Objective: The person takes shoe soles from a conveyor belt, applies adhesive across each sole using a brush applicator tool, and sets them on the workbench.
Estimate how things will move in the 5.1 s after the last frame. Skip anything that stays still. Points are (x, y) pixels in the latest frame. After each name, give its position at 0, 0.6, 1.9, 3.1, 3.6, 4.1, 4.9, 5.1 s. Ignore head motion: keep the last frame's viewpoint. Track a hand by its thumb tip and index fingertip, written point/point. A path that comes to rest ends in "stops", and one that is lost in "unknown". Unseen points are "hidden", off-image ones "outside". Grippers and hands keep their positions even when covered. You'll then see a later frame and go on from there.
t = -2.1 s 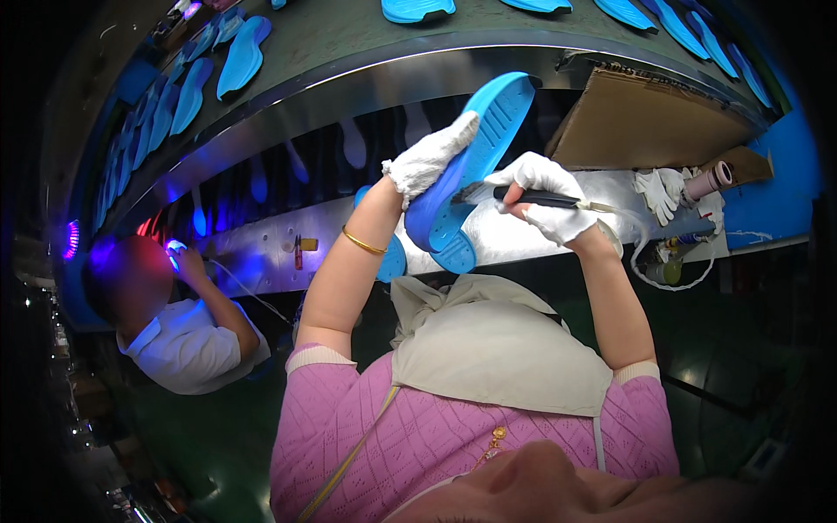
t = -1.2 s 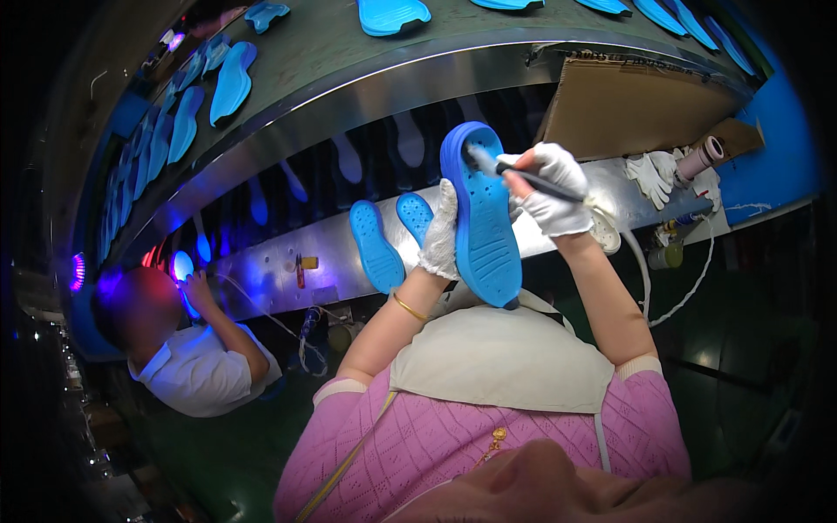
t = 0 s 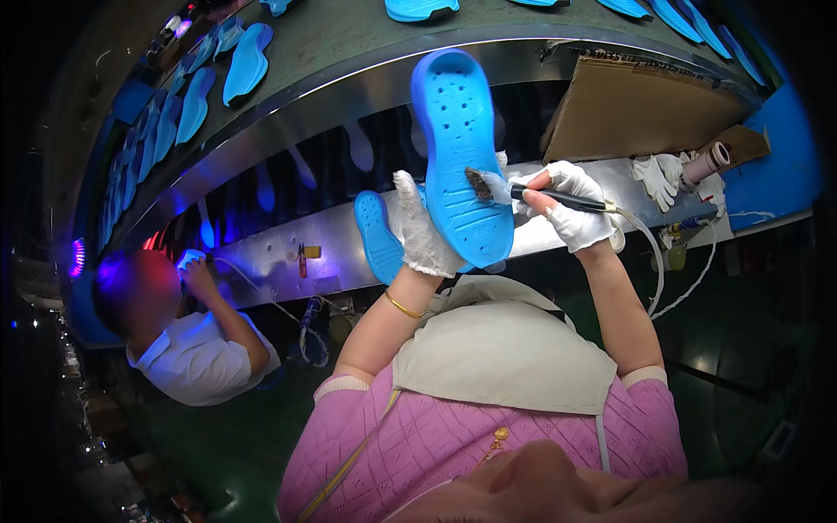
black brush applicator with hose: (543, 196) (504, 217) (499, 213) (554, 181) (552, 159) (528, 176) (504, 177) (511, 156)
blue shoe sole: (462, 160) (425, 124) (490, 152) (458, 133) (342, 4) stops
blue shoe sole: (246, 60) (246, 60) (246, 60) (246, 60) (246, 60) (253, 56) (433, 222) (463, 212)
left hand: (387, 172)/(476, 144) (364, 152)/(445, 115) (451, 117)/(478, 138) (412, 120)/(463, 126) (327, 33)/(385, 21) (268, 93)/(256, 93) (362, 161)/(438, 147) (395, 159)/(454, 143)
right hand: (526, 199)/(529, 190) (485, 229)/(487, 218) (487, 232)/(484, 221) (543, 178)/(541, 173) (535, 167)/(543, 156) (507, 187)/(514, 171) (485, 180)/(495, 167) (485, 155)/(493, 142)

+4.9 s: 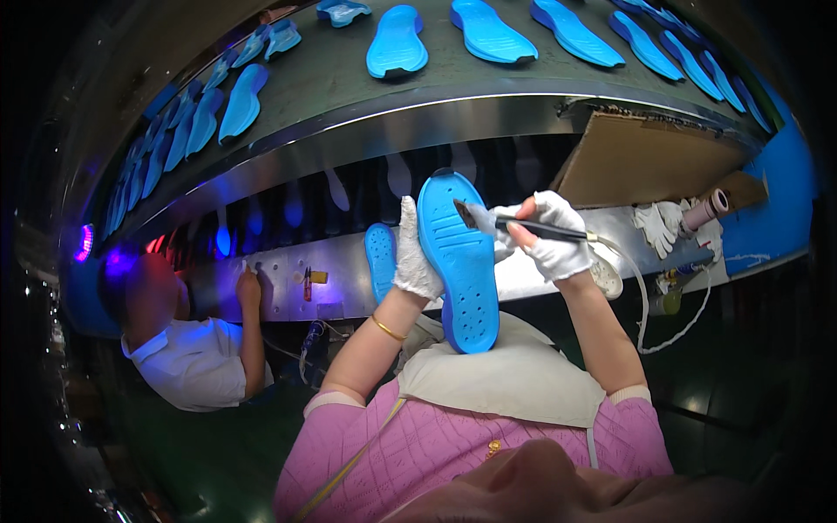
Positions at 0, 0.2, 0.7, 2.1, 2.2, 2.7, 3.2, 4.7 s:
black brush applicator with hose: (526, 226) (534, 207) (514, 254) (516, 265) (509, 270) (510, 271) (523, 242) (514, 281)
blue shoe sole: (462, 261) (488, 255) (474, 249) (422, 185) (432, 182) (478, 198) (470, 203) (470, 223)
left hand: (399, 197)/(468, 192) (430, 199)/(482, 188) (416, 195)/(480, 189) (354, 213)/(457, 161) (363, 209)/(465, 161) (467, 162)/(491, 177) (474, 160)/(484, 178) (424, 199)/(486, 190)
right hand: (509, 227)/(519, 216) (511, 205)/(520, 194) (492, 254)/(497, 242) (499, 278)/(507, 266) (499, 284)/(501, 274) (497, 287)/(497, 280) (510, 254)/(512, 250) (504, 278)/(507, 265)

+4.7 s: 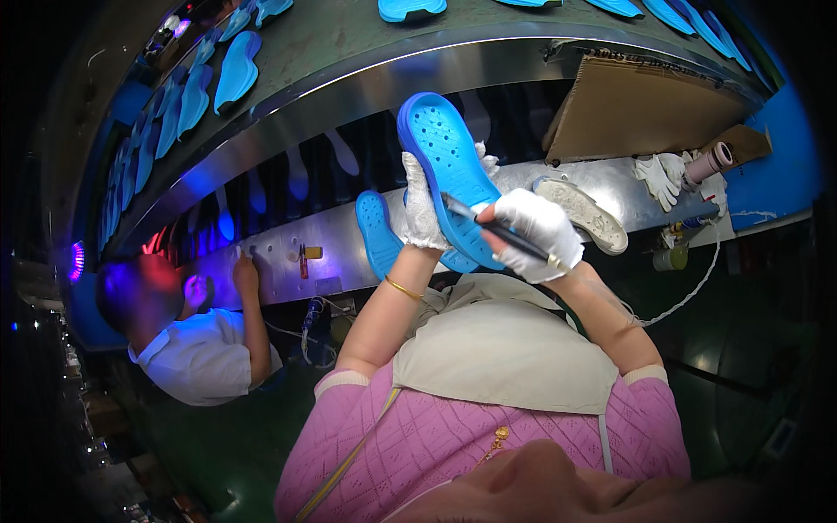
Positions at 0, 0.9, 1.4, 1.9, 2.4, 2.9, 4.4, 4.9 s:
black brush applicator with hose: (504, 234) (521, 238) (526, 232) (532, 239) (529, 219) (527, 222) (541, 185) (560, 172)
blue shoe sole: (451, 177) (456, 138) (438, 128) (471, 130) (507, 175) (483, 145) (454, 162) (311, 25)
left hand: (402, 156)/(468, 142) (400, 167)/(477, 132) (374, 160)/(460, 120) (407, 128)/(484, 122) (481, 136)/(499, 161) (428, 136)/(492, 140) (402, 171)/(462, 163) (279, 55)/(331, 22)
right hand: (493, 232)/(493, 217) (508, 240)/(513, 232) (512, 242)/(513, 231) (516, 257)/(521, 245) (510, 239)/(511, 232) (509, 228)/(513, 217) (532, 188)/(530, 180) (540, 180)/(547, 167)

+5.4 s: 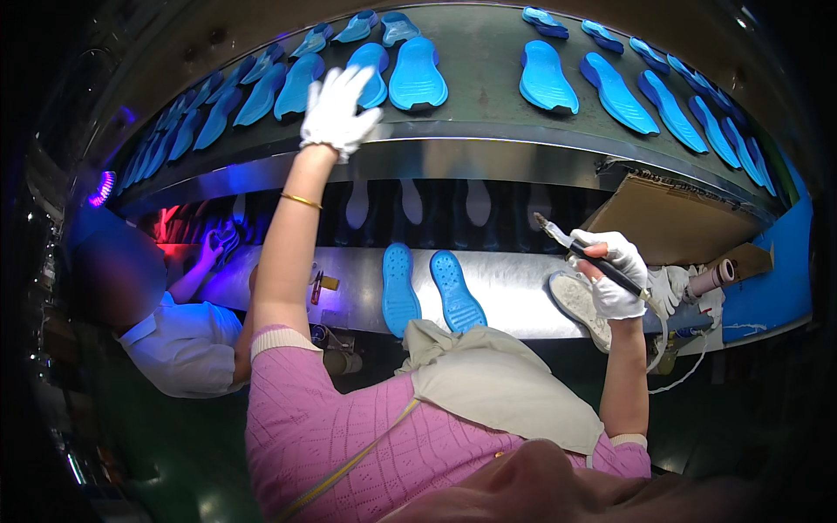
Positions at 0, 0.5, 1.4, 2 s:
black brush applicator with hose: (595, 260) (576, 265) (562, 258) (536, 293)
blue shoe sole: (368, 73) (324, 88) (507, 290) (492, 287)
left hand: (384, 105)/(372, 79) (305, 104)/(301, 98) (456, 229)/(509, 231) (446, 220)/(505, 229)
right hand: (577, 266)/(588, 255) (559, 268)/(567, 259) (541, 254)/(551, 246) (511, 294)/(519, 288)

